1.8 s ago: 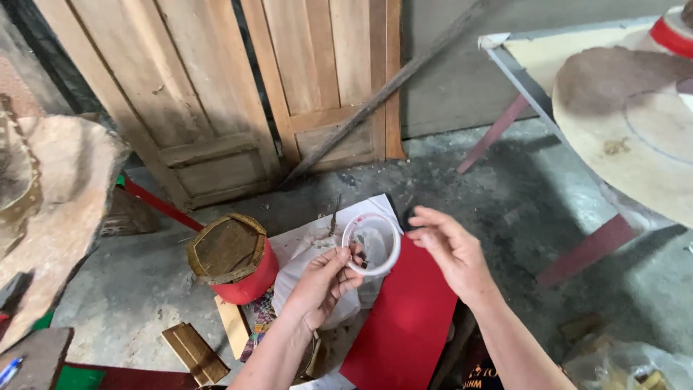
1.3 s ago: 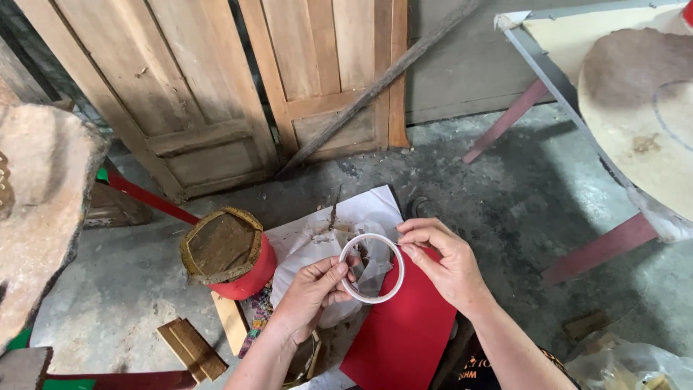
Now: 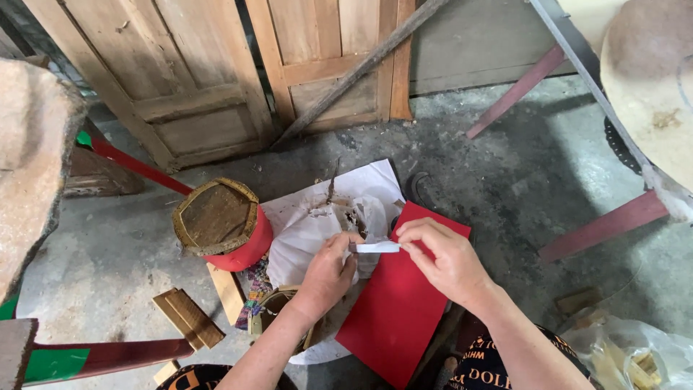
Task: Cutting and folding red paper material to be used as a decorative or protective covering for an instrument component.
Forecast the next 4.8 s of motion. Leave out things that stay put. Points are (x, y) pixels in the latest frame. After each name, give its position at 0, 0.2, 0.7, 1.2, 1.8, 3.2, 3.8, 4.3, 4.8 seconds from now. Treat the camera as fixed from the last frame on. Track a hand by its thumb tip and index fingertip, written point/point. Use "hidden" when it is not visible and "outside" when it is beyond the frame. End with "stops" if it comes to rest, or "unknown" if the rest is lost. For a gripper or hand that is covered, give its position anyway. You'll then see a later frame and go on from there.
white tape roll: (374, 247) (374, 260) (365, 286) (379, 264) (352, 256) (311, 274) (312, 279) (249, 246) (202, 272)
red paper sheet: (390, 327) (390, 327) (390, 327) (390, 327) (390, 327) (390, 327) (390, 327) (390, 327) (376, 316)
left hand: (354, 257)/(362, 244) (368, 273)/(372, 245) (379, 274)/(385, 279) (370, 266)/(371, 272) (340, 270)/(346, 268) (301, 286)/(300, 291) (305, 292)/(305, 295) (233, 272)/(235, 275) (185, 295)/(192, 294)
right hand: (405, 244)/(399, 245) (400, 246)/(393, 249) (409, 246)/(400, 246) (415, 250)/(409, 233) (463, 238)/(459, 224) (484, 378)/(481, 377) outside (485, 345)/(485, 347) (425, 317)/(432, 318)

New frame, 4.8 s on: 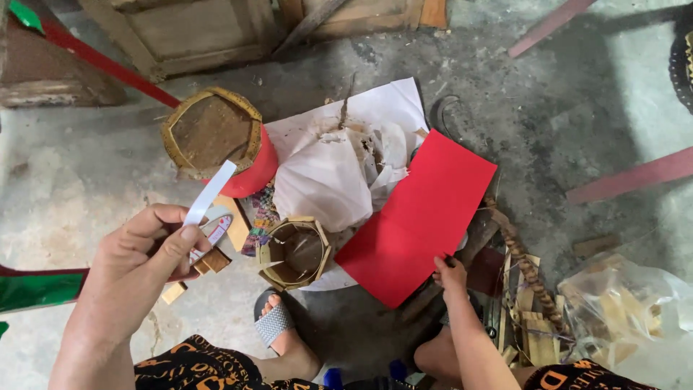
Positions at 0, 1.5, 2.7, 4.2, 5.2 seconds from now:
white tape roll: (210, 206) (253, 205) (273, 209) (295, 216) (320, 222)
metal scissors: hidden hidden hidden (408, 290) (454, 273)
red paper sheet: (395, 257) (390, 261) (385, 250) (379, 254) (386, 254)
left hand: (192, 231)/(200, 230) (236, 230)/(243, 232) (256, 233)/(263, 233) (280, 240)/(288, 238) (307, 239)/(313, 242)
right hand: (437, 256)/(443, 257) (430, 256)/(430, 250) (408, 276)/(418, 259) (422, 274)/(426, 251) (456, 298)/(475, 273)

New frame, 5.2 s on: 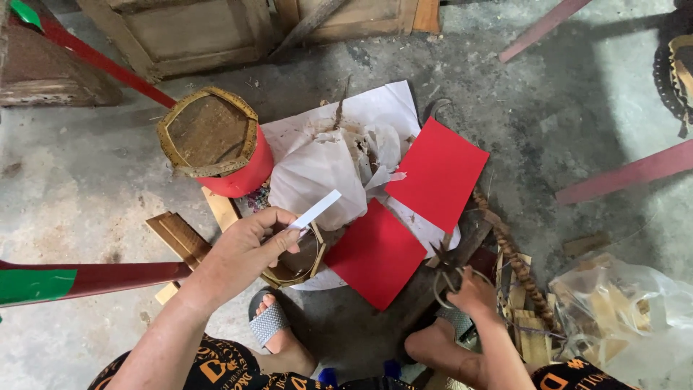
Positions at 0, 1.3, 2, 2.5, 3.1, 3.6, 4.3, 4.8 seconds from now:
white tape roll: (312, 214) (382, 255) (381, 259) (382, 259) (378, 260) (381, 263) (382, 263) (372, 248)
metal scissors: (446, 271) (417, 305) (411, 301) (414, 304) (412, 303) (412, 308) (416, 309) (414, 299)
left hand: (299, 232)/(305, 235) (371, 264)/(372, 272) (373, 266)/(374, 274) (374, 266)/(374, 273) (373, 265)/(374, 272) (376, 267)/(377, 271) (375, 267)/(376, 272) (390, 266)/(378, 250)
right hand: (449, 296)/(466, 270) (424, 323)/(405, 302) (415, 319)/(403, 302) (416, 319)/(403, 302) (411, 322)/(404, 303) (409, 325)/(401, 302) (414, 322)/(406, 303) (406, 318)/(417, 294)

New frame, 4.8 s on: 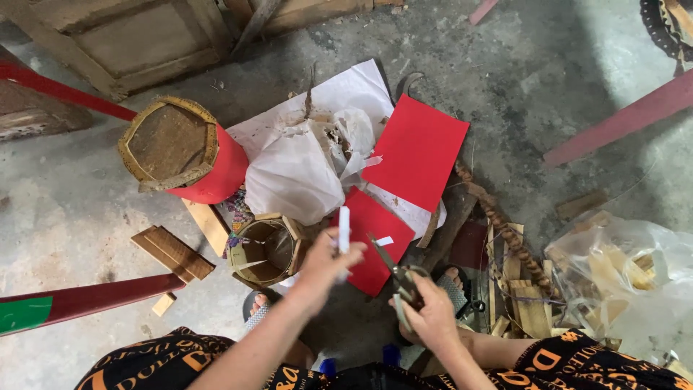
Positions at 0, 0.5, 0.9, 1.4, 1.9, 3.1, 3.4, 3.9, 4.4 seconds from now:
white tape roll: (343, 236) (344, 261) (350, 267) (346, 267) (343, 266) (331, 271) stops
metal scissors: (400, 281) (367, 296) (367, 302) (362, 299) (359, 298) (350, 302) stops
small piece of white tape: (383, 241) (364, 258) (375, 266) (370, 264) (386, 254) (409, 234) stops
left hand: (362, 252)/(351, 237) (364, 278)/(354, 261) (370, 285)/(357, 266) (367, 285)/(352, 267) (363, 282)/(350, 266) (351, 285)/(337, 273) stops
right hand: (390, 301)/(401, 276) (381, 311)/(380, 288) (384, 266)/(384, 259) (390, 258)/(389, 253) (392, 253)/(391, 254) (413, 234)/(411, 236) stops

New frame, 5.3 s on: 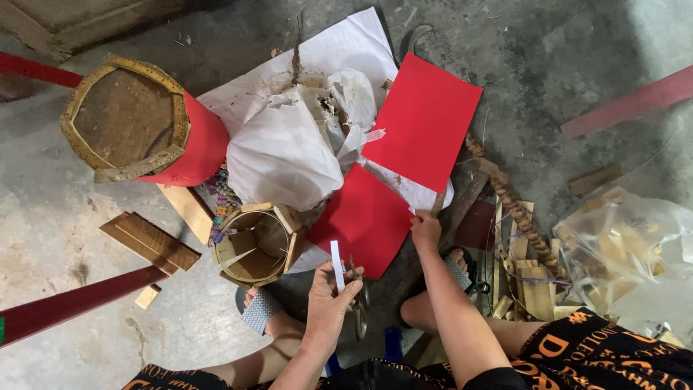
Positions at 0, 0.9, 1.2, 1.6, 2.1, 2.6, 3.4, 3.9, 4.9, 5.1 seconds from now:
white tape roll: (338, 265) (339, 264) (338, 264) (338, 265) (338, 266) (338, 266) (339, 262) (380, 216) (397, 202) (398, 203)
metal scissors: (358, 298) (360, 296) (359, 296) (359, 296) (359, 297) (359, 298) (359, 295) (382, 254) (399, 236) (400, 237)
left hand: (359, 283)/(344, 266) (360, 282)/(345, 265) (360, 282)/(344, 265) (360, 284)/(345, 266) (359, 284)/(344, 267) (360, 285)/(345, 267) (360, 281)/(346, 264) (394, 225)/(384, 217) (409, 208)/(398, 207) (411, 209)/(402, 209)
right hand: (416, 215)/(415, 210) (420, 214)/(415, 212) (416, 210)/(414, 211) (415, 209)/(414, 212) (419, 208)/(416, 212) (415, 207)/(415, 211) (425, 210)/(427, 202) (420, 220)/(416, 215) stops

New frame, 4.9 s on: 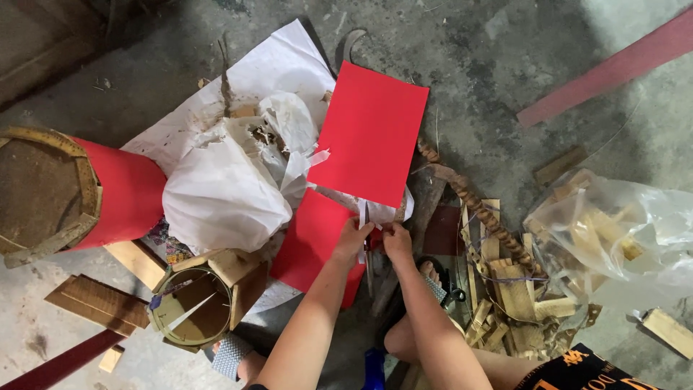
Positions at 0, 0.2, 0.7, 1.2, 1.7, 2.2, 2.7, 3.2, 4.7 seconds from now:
white tape roll: (362, 216) (363, 216) (361, 215) (363, 215) (363, 215) (363, 216) (358, 220) (324, 258) (280, 346)
metal scissors: (368, 251) (369, 252) (370, 252) (371, 251) (371, 251) (373, 252) (369, 258) (331, 303) (308, 388)
red paper sheet: (318, 241) (319, 241) (317, 241) (317, 239) (317, 239) (317, 239) (316, 240) (322, 240) (104, 357)
small piece of white tape: (379, 226) (380, 227) (380, 227) hidden hidden hidden hidden hidden (339, 168)
left hand: (373, 222)/(364, 220) (376, 222)/(368, 221) (373, 222)/(366, 221) (377, 220)/(365, 218) (377, 219)/(363, 216) (374, 221)/(365, 218) (368, 223)/(361, 222) (331, 269)/(330, 262) (294, 353)/(291, 347)
right hand: (385, 231)/(383, 228) (385, 230)/(383, 229) (385, 234)/(380, 229) (385, 232)/(384, 227) (386, 232)/(383, 228) (388, 235)/(384, 228) (387, 237)/(383, 236) (374, 221)/(368, 214) (336, 173)/(318, 113)

